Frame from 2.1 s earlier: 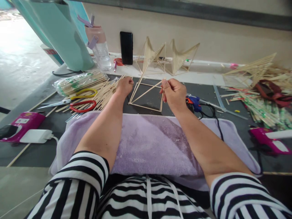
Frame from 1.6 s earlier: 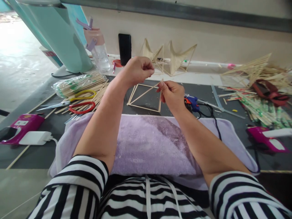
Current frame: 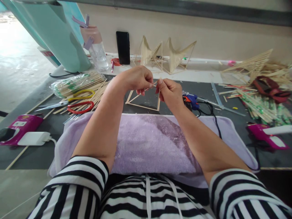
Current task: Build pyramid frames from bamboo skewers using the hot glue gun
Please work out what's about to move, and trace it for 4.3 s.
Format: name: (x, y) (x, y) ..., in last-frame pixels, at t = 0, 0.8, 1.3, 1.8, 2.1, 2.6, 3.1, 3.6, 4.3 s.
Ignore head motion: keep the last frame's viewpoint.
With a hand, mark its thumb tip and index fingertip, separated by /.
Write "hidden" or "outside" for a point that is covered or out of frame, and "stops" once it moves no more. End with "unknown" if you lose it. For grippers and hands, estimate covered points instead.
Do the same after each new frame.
right hand: (158, 79)/(157, 91) (158, 79)/(157, 91) (158, 78)/(157, 91) (159, 79)/(157, 91) (158, 79)/(158, 91) (157, 79)/(155, 89) (159, 79)/(155, 88) (158, 79)/(155, 90) (174, 71)/(170, 76)

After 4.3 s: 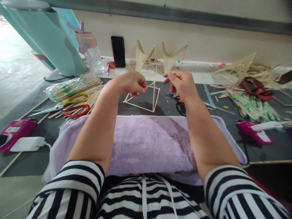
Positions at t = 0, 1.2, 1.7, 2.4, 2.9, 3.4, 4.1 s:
partly built square-based skewer frame: (143, 97) (139, 96) (137, 95) (140, 89) (142, 89) (141, 89) (137, 88)
left hand: (144, 94)/(145, 92) (132, 101)/(131, 106) unknown
right hand: (166, 74)/(163, 79) (155, 100)/(152, 100) (153, 99)/(149, 99) (156, 101)/(157, 100) (156, 104)/(158, 107) (156, 106)/(155, 104) (150, 106)/(147, 106)

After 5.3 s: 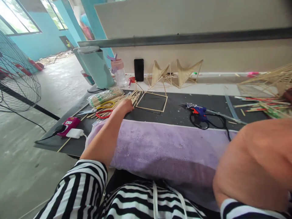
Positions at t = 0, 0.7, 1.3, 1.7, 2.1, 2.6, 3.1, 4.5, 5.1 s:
single bamboo skewer: hidden hidden (160, 87) (162, 102) (159, 91) (151, 99) (150, 102) stops
blue hot glue gun: (198, 111) (198, 111) (198, 111) (198, 111) (198, 111) (198, 111) (197, 109) (183, 107) (181, 108)
left hand: (133, 108)/(132, 108) (117, 104)/(118, 103) (155, 108)/(154, 107) (156, 112)/(156, 111) (155, 109)/(154, 108) (160, 108)/(159, 107) (160, 111)/(159, 110) (159, 106)/(156, 106) (158, 104)/(155, 107)

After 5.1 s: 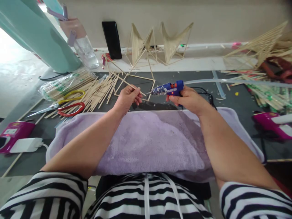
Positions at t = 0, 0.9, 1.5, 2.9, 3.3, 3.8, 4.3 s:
single bamboo skewer: (130, 85) (131, 85) (131, 85) (129, 82) (132, 79) (143, 82) (131, 75)
blue hot glue gun: (172, 89) (170, 90) (171, 89) (184, 91) stops
left hand: (141, 88)/(139, 93) (142, 90)/(140, 94) (143, 89)/(140, 94) (143, 92)/(139, 92) (147, 95)/(143, 96) (146, 96)/(144, 95) (143, 90)/(140, 94)
right hand: (168, 98)/(166, 96) (165, 98)/(165, 96) (165, 98)/(166, 97) (188, 85)/(191, 92) (155, 87)/(153, 87) (139, 84)/(144, 89) (148, 89)/(143, 89)

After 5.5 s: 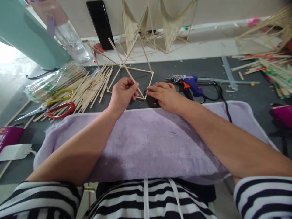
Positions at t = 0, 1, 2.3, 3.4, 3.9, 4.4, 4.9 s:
single bamboo skewer: (125, 66) (131, 68) (128, 73) (127, 75) (124, 77) (123, 78) (126, 77)
right hand: (157, 98)/(145, 94) (158, 100)/(144, 95) (147, 100)/(142, 99) (145, 101)/(142, 101) stops

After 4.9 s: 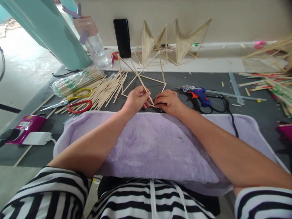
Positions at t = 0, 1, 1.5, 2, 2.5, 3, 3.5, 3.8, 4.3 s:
left hand: (151, 93)/(149, 93) (152, 93)/(151, 93) (154, 96)/(154, 97) stops

